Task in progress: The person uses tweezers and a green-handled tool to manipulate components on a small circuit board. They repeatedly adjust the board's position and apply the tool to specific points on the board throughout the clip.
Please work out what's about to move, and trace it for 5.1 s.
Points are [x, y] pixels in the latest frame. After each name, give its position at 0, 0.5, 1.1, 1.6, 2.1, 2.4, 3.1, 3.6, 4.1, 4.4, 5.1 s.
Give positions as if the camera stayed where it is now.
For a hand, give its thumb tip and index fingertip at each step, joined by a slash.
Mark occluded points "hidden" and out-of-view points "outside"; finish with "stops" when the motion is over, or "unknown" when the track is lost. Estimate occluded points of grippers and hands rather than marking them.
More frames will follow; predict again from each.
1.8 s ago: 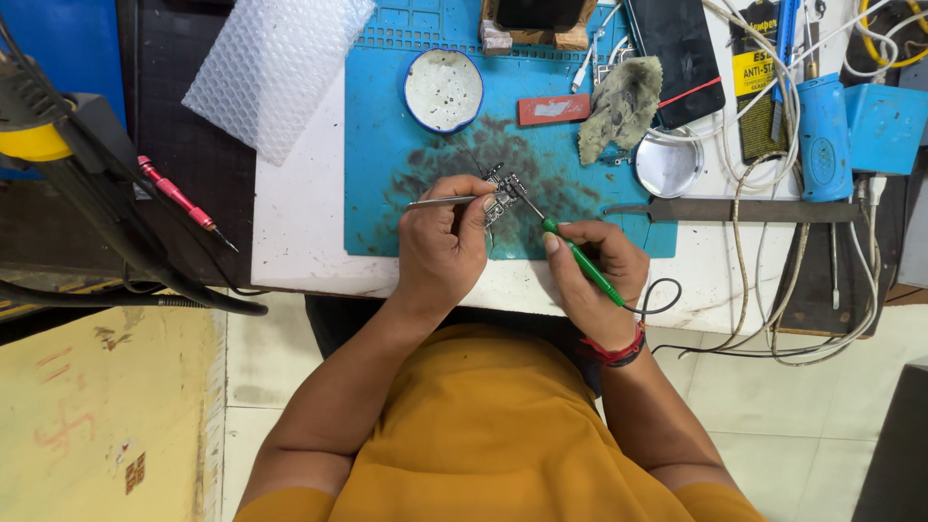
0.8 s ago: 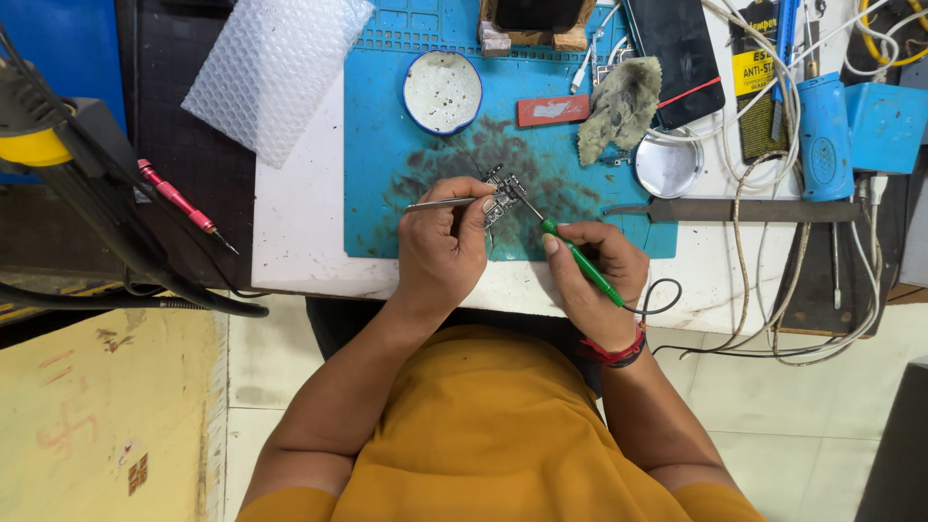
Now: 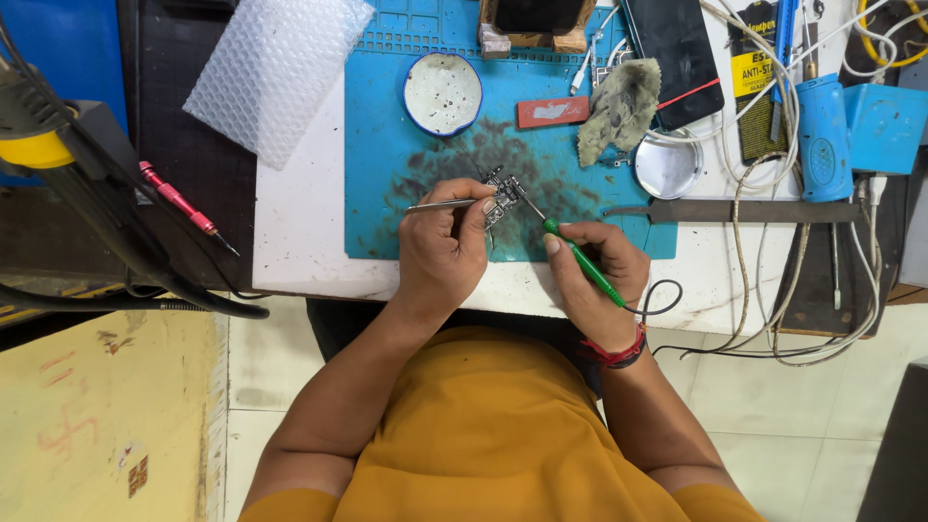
right hand: [553, 242]/[564, 231] [551, 244]/[560, 233] [562, 237]/[569, 229] [559, 239]/[569, 230] [556, 242]/[566, 233] [557, 242]/[567, 234] [556, 241]/[566, 232] [554, 241]/[563, 232] [571, 236]/[579, 231] stops

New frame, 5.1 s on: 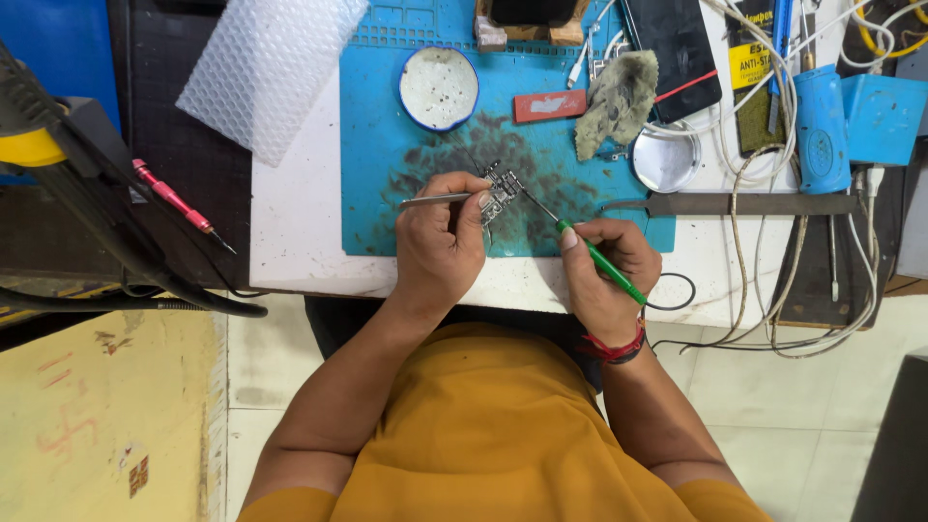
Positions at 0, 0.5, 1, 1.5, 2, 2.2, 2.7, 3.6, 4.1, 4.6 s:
metal tweezers: [442, 197] [442, 200] [442, 201] [443, 201] [443, 204] [444, 203] [444, 203] [443, 200] [435, 199] [374, 222]
green-handled soldering iron: [584, 248] [579, 249] [578, 247] [574, 247] [573, 248] [574, 246] [569, 246] [574, 247] [591, 237] [518, 218]
small circuit board: [497, 193] [497, 193] [497, 193] [497, 193] [497, 193] [497, 193] [497, 193] [497, 193] [497, 193] [477, 205]
left hand: [483, 192]/[481, 187] [483, 193]/[480, 187] [481, 191]/[480, 186] [482, 193]/[480, 187] [483, 193]/[481, 188] [483, 194]/[482, 189] [483, 194]/[480, 188] [482, 193]/[480, 187] [478, 193]/[476, 185] [409, 209]/[401, 196]
right hand: [571, 234]/[579, 231] [565, 238]/[573, 233] [562, 236]/[571, 230] [559, 237]/[569, 230] [557, 237]/[567, 229] [556, 237]/[567, 229] [552, 237]/[564, 227] [557, 240]/[566, 233] [564, 232]/[567, 212] [495, 223]/[495, 188]

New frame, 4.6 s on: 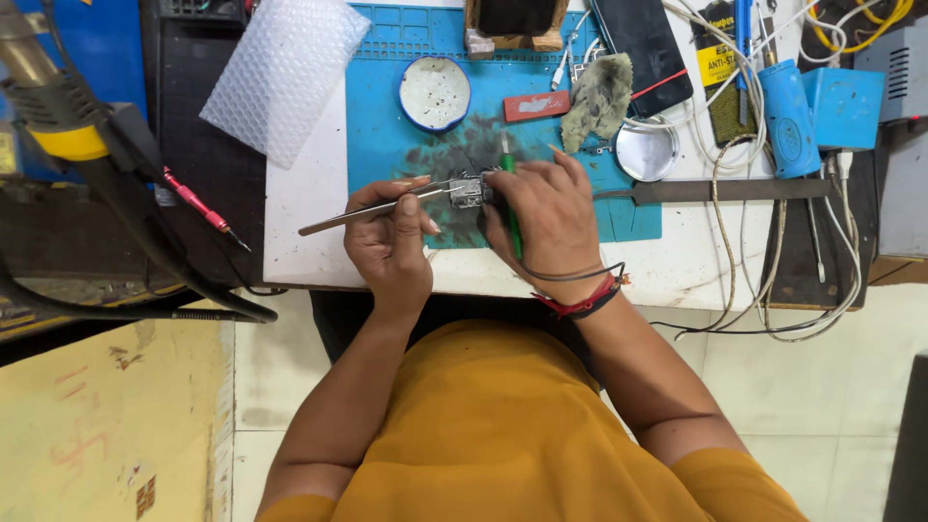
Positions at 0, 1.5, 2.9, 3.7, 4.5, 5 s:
metal tweezers: [377, 210] [432, 196] stops
green-handled soldering iron: [512, 203] [561, 264] [557, 255] stops
small circuit board: [473, 190] [488, 178] stops
left hand: [410, 197]/[402, 186] [472, 191]/[466, 186] stops
right hand: [491, 209]/[489, 175] [547, 258]/[554, 253] [539, 247]/[550, 243] stops

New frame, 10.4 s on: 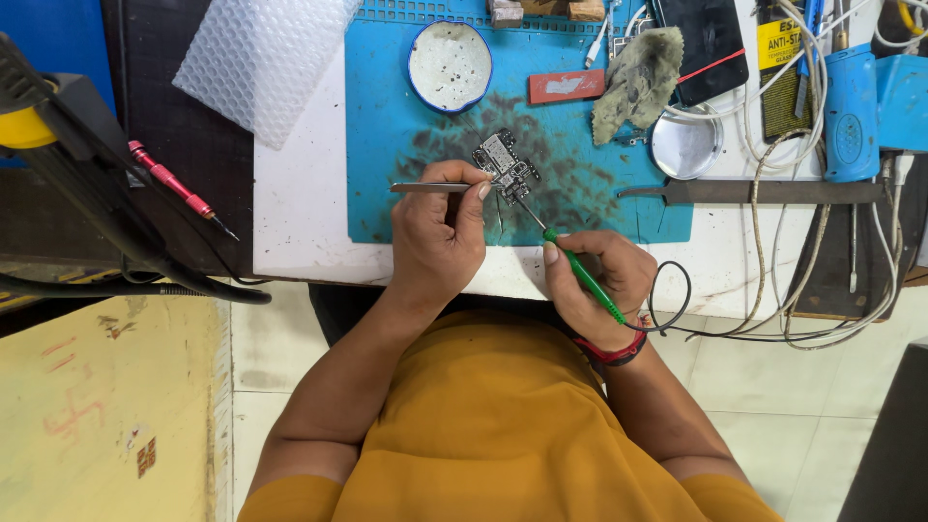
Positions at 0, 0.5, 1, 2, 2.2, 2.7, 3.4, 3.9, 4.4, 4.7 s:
green-handled soldering iron: [568, 258] [569, 258] [566, 256] [582, 224] [550, 194] [555, 203] [579, 234] stops
small circuit board: [506, 165] [506, 165] [506, 165] [506, 165] [501, 164] [522, 163] stops
left hand: [485, 181]/[480, 176] [484, 180]/[479, 175] [484, 180]/[479, 175] [480, 179]/[475, 174] [469, 177]/[462, 169] [469, 181]/[461, 170] [472, 185]/[468, 177] stops
right hand: [552, 245]/[564, 242] [552, 244]/[564, 242] [549, 243]/[561, 241] [565, 223]/[562, 200] [540, 213]/[532, 177] [523, 203]/[535, 178] [561, 223]/[573, 217] [554, 225]/[567, 217] stops

